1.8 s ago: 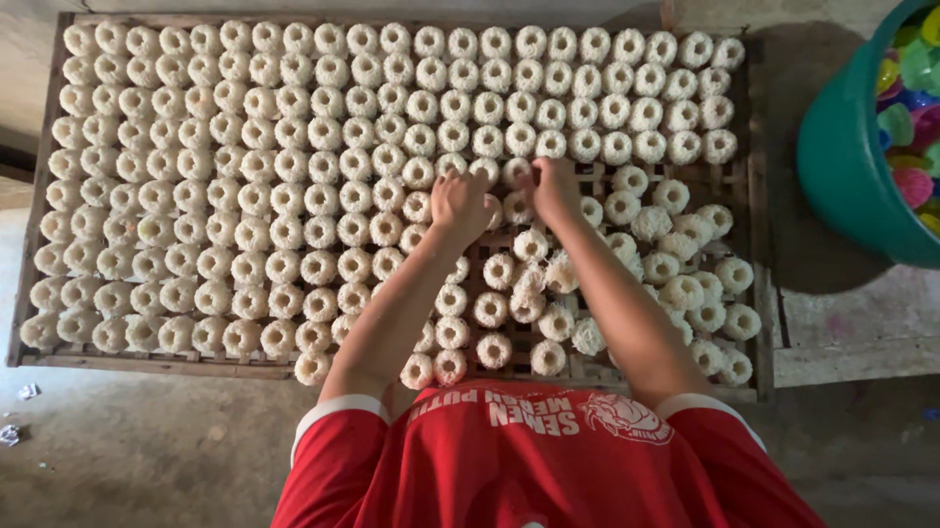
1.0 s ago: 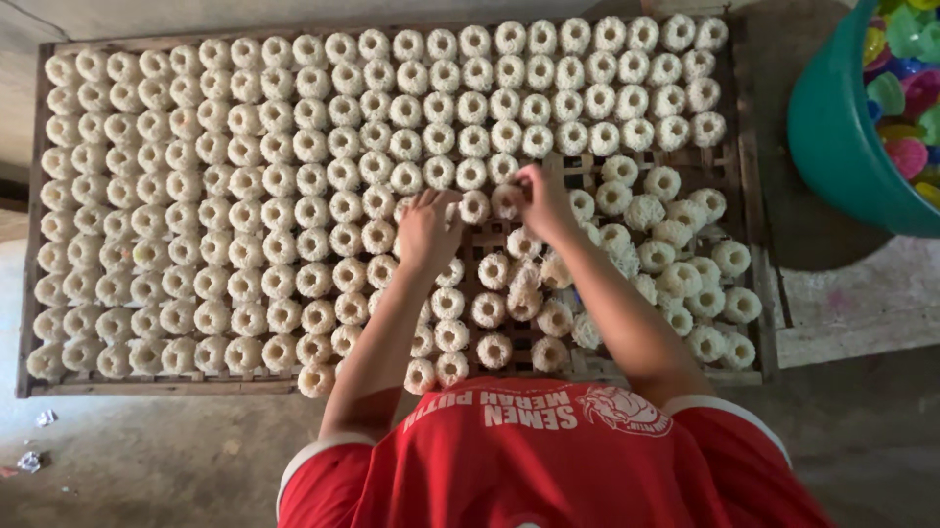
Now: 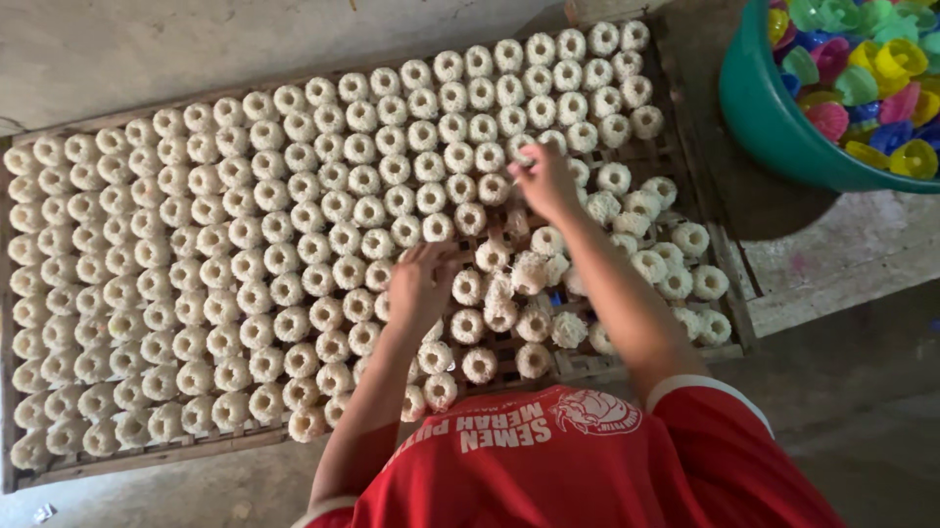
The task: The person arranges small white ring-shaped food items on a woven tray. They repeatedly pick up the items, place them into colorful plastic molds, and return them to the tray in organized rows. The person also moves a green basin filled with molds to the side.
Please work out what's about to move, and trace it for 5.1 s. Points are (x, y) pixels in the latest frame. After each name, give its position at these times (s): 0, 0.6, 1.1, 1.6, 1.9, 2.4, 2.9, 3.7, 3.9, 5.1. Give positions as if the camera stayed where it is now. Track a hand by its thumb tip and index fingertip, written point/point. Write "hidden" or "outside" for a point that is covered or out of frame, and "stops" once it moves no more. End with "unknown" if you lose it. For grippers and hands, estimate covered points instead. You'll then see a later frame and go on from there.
white ring-shaped cracker: hidden (602, 177) (559, 174) (554, 180) (557, 172) stops
white ring-shaped cracker: hidden hidden (559, 209) (559, 209) (554, 213) (592, 172) (599, 175) (596, 170) (600, 167) (590, 167)
white ring-shaped cracker: hidden hidden (656, 202) (656, 202) (656, 202) (656, 202) (661, 203) (626, 165) stops
left hand: (455, 260)/(456, 247) (571, 180)/(575, 174) (512, 183)/(504, 174) (504, 174)/(499, 168) (521, 181)/(533, 168) (551, 196)/(563, 174) (581, 192)/(596, 174) (586, 186)/(599, 169) (591, 189)/(605, 176) (522, 207)/(525, 194)
right hand: (519, 169)/(526, 161) (602, 181)/(613, 170) (558, 170)/(571, 155) (553, 174)/(566, 166) (552, 212)/(563, 197) (591, 166)/(610, 154) (657, 198)/(674, 182) (620, 161)/(631, 153) (645, 171)/(661, 159) (657, 147)/(670, 142)

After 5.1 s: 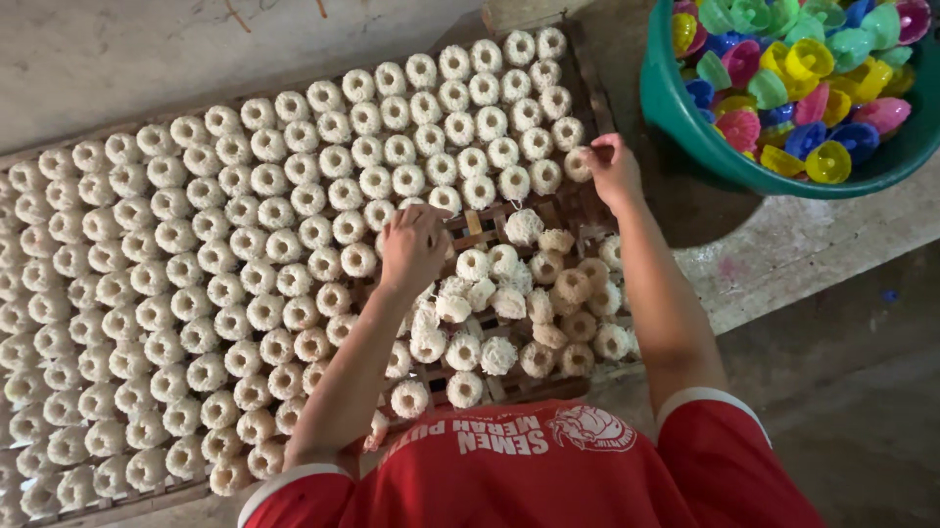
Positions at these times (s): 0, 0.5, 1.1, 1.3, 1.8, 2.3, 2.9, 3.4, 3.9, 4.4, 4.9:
white ring-shaped cracker: hidden hidden (436, 245) (420, 234) (423, 236) hidden hidden hidden hidden (428, 235) (428, 235)
white ring-shaped cracker: hidden hidden hidden (473, 208) (459, 217) stops
white ring-shaped cracker: hidden hidden (496, 255) (496, 255) (486, 256) (475, 257) (478, 219) (491, 221) stops
white ring-shaped cracker: hidden hidden hidden hidden hidden hidden hidden (549, 220) (526, 209) stops
white ring-shaped cracker: hidden hidden hidden hidden hidden hidden hidden hidden hidden (611, 213) (558, 196)
left hand: (442, 231)/(445, 217) (476, 256)/(474, 240) (441, 244)/(426, 227) (423, 236)/(409, 211) (417, 228)/(409, 219) (436, 245)/(441, 225) (436, 244)/(446, 227) (476, 239)/(484, 219) (481, 240)/(491, 219) (535, 255)/(554, 237) (542, 261)/(530, 240)
right hand: (581, 151)/(595, 145) (542, 187)/(543, 201) (524, 201)/(528, 176) (474, 209)/(482, 191) (456, 217)/(461, 206) (475, 258)/(484, 244) (512, 198)/(524, 189) (552, 210)/(563, 193) (580, 198)/(589, 187) (600, 207)/(616, 193) (556, 202)/(568, 190)

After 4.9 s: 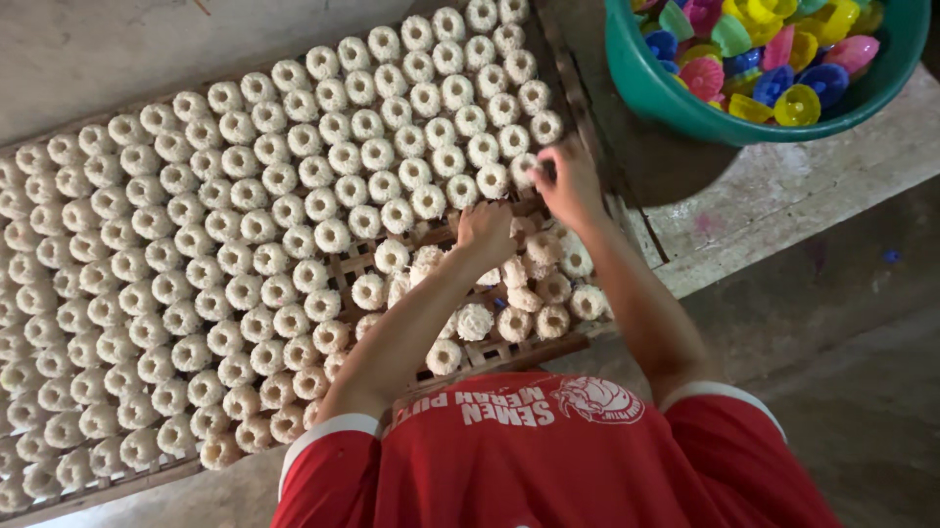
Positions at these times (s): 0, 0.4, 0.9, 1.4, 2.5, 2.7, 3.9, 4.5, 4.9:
white ring-shaped cracker: (526, 170) (521, 175) (515, 181) (508, 188) (508, 188) (508, 188) (508, 188) (508, 188) hidden
white ring-shaped cracker: hidden (574, 166) (550, 159) (521, 190) stops
white ring-shaped cracker: hidden hidden hidden (362, 299) (349, 269) (347, 265) stops
white ring-shaped cracker: hidden hidden hidden hidden hidden (440, 270) (389, 286) (381, 285) (381, 285)
left hand: (518, 238)/(506, 219) (545, 177)/(540, 145) (529, 197)/(520, 143) (358, 298)/(351, 281) (346, 262)/(338, 254) (356, 279)/(354, 268) (361, 288)/(347, 282) (371, 328)/(357, 323) (374, 323)/(357, 325)
right hand: (527, 178)/(539, 165) (566, 162)/(575, 147) (558, 157)/(562, 132) (395, 251)/(409, 242) (392, 244)/(389, 227) (428, 254)/(423, 231) (399, 277)/(397, 247) (417, 299)/(425, 287) (407, 298)/(417, 284)

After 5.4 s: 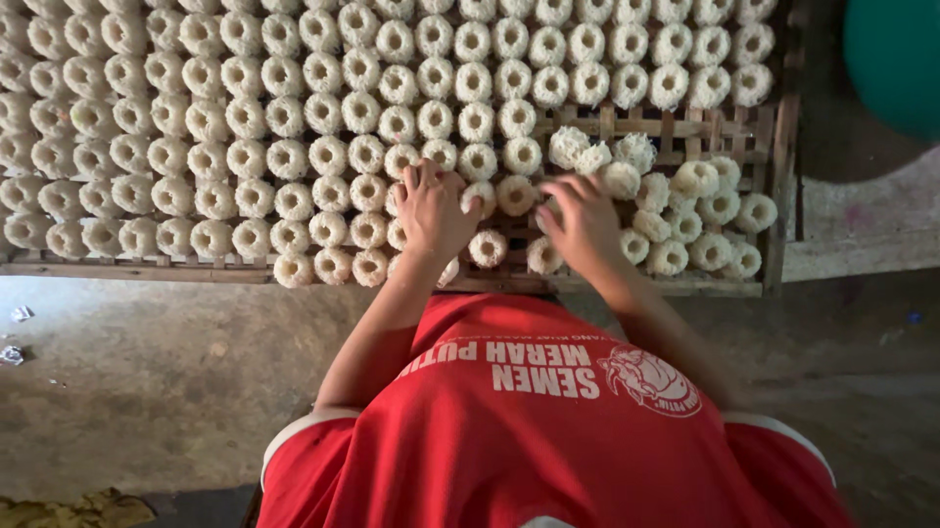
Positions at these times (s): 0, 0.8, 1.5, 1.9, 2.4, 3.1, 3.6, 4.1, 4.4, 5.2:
white ring-shaped cracker: (477, 199) (505, 187) (505, 187) (505, 187) hidden hidden hidden hidden hidden hidden
white ring-shaped cracker: (488, 248) (491, 245) (498, 218) (506, 214) (506, 214) hidden hidden hidden hidden hidden
white ring-shaped cracker: hidden (556, 215) (533, 211) (543, 204) (543, 204) (543, 204) (543, 204) (538, 211) (539, 208) (520, 171)
white ring-shaped cracker: (543, 255) (543, 255) (543, 255) (569, 228) (515, 257) (504, 246) (508, 247) hidden hidden hidden
white ring-shaped cracker: hidden hidden hidden hidden (608, 206) (600, 229) (531, 239) (540, 245) (541, 244) (523, 241)
left hand: (473, 200)/(456, 188) (482, 249)/(480, 222) (491, 212)/(480, 200) (448, 223)/(448, 210) (460, 251)/(458, 236) (503, 208)/(492, 187) (506, 231)/(499, 216) (529, 273)/(536, 251) (531, 275)/(535, 252) (514, 262)/(519, 241)
right hand: (538, 204)/(542, 185) (562, 203)/(568, 187) (527, 209)/(537, 185) (563, 217)/(568, 198) (509, 246)/(518, 225) (590, 208)/(601, 189) (530, 244)/(544, 231) (540, 211)/(554, 203) (539, 203)/(551, 198) (525, 129)/(534, 122)

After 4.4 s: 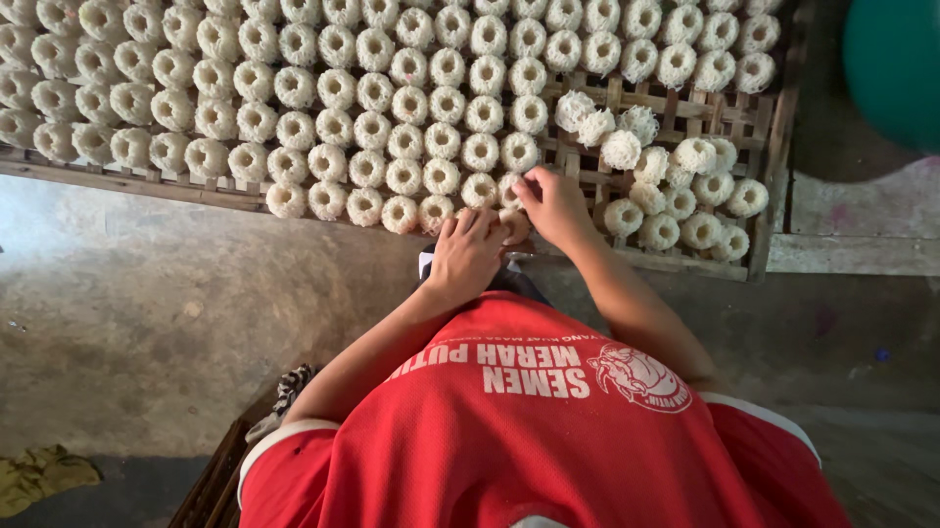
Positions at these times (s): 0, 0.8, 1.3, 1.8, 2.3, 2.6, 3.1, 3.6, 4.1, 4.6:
white ring-shaped cracker: (514, 189) (502, 151) hidden hidden hidden hidden hidden hidden hidden hidden
white ring-shaped cracker: (513, 226) (494, 220) (494, 220) (494, 220) (494, 220) (494, 220) (494, 220) (494, 220) (494, 220) hidden
white ring-shaped cracker: hidden hidden hidden (566, 118) (603, 77) (595, 83) (588, 84) (601, 76) stops
white ring-shaped cracker: hidden hidden hidden hidden (595, 145) (595, 145) (595, 145) (595, 145) (595, 145) (569, 157)
left hand: (499, 256)/(505, 232) (481, 239)/(488, 218) (474, 230)/(477, 213) (537, 121)/(562, 96) (557, 107)/(555, 71) (551, 104)/(560, 73) (541, 78)/(540, 59) (530, 77)/(532, 74) (538, 99)/(550, 80) (551, 164)/(578, 140)
right hand: (516, 184)/(529, 181) (511, 109)/(521, 102) (554, 77)/(554, 75) (570, 141)/(577, 121) (600, 79)/(613, 51) (595, 82)/(600, 63) (587, 78)/(597, 57) (625, 91)/(624, 86) (655, 95)/(659, 104) (633, 125)/(634, 112)

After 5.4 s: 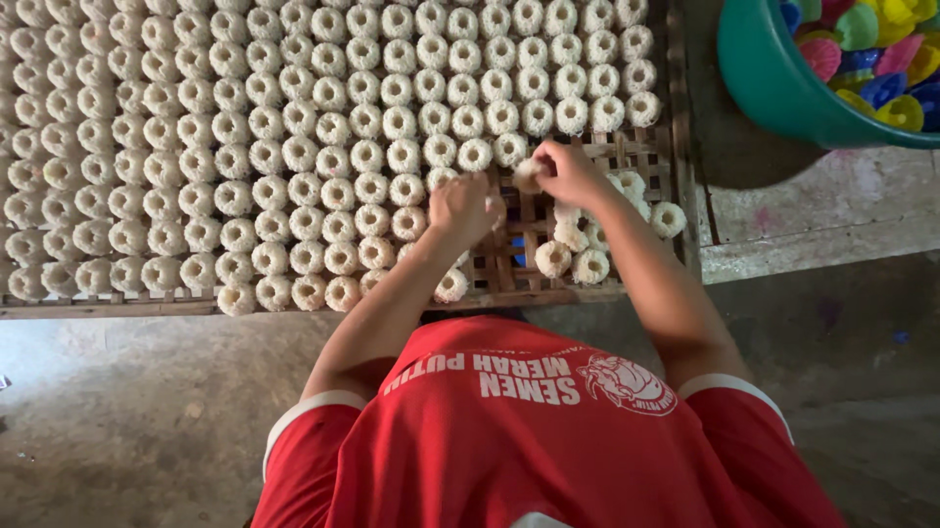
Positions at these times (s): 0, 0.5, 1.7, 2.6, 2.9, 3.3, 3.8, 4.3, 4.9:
white ring-shaped cracker: (492, 210) (481, 184) (480, 180) stops
white ring-shaped cracker: (529, 175) (515, 183) (511, 181) stops
white ring-shaped cracker: hidden hidden hidden hidden hidden (555, 195) (489, 217) (479, 216) (474, 207)
white ring-shaped cracker: hidden hidden hidden hidden hidden hidden (554, 179) (508, 210) (506, 198)
left hand: (493, 204)/(480, 188) (477, 181)/(471, 160) (471, 202)/(475, 184) (463, 194)/(464, 171) (480, 194)/(484, 174) (538, 205)/(553, 176) (493, 212)/(485, 195) (474, 206)/(473, 187) (545, 233)/(552, 203)
right hand: (531, 184)/(533, 173) (514, 179)/(530, 159) (513, 174)/(502, 161) (530, 169)/(530, 157) (547, 168)/(543, 152) (583, 175)/(596, 174) (553, 178)/(567, 149) (513, 203)/(516, 186) (579, 196)/(584, 180)

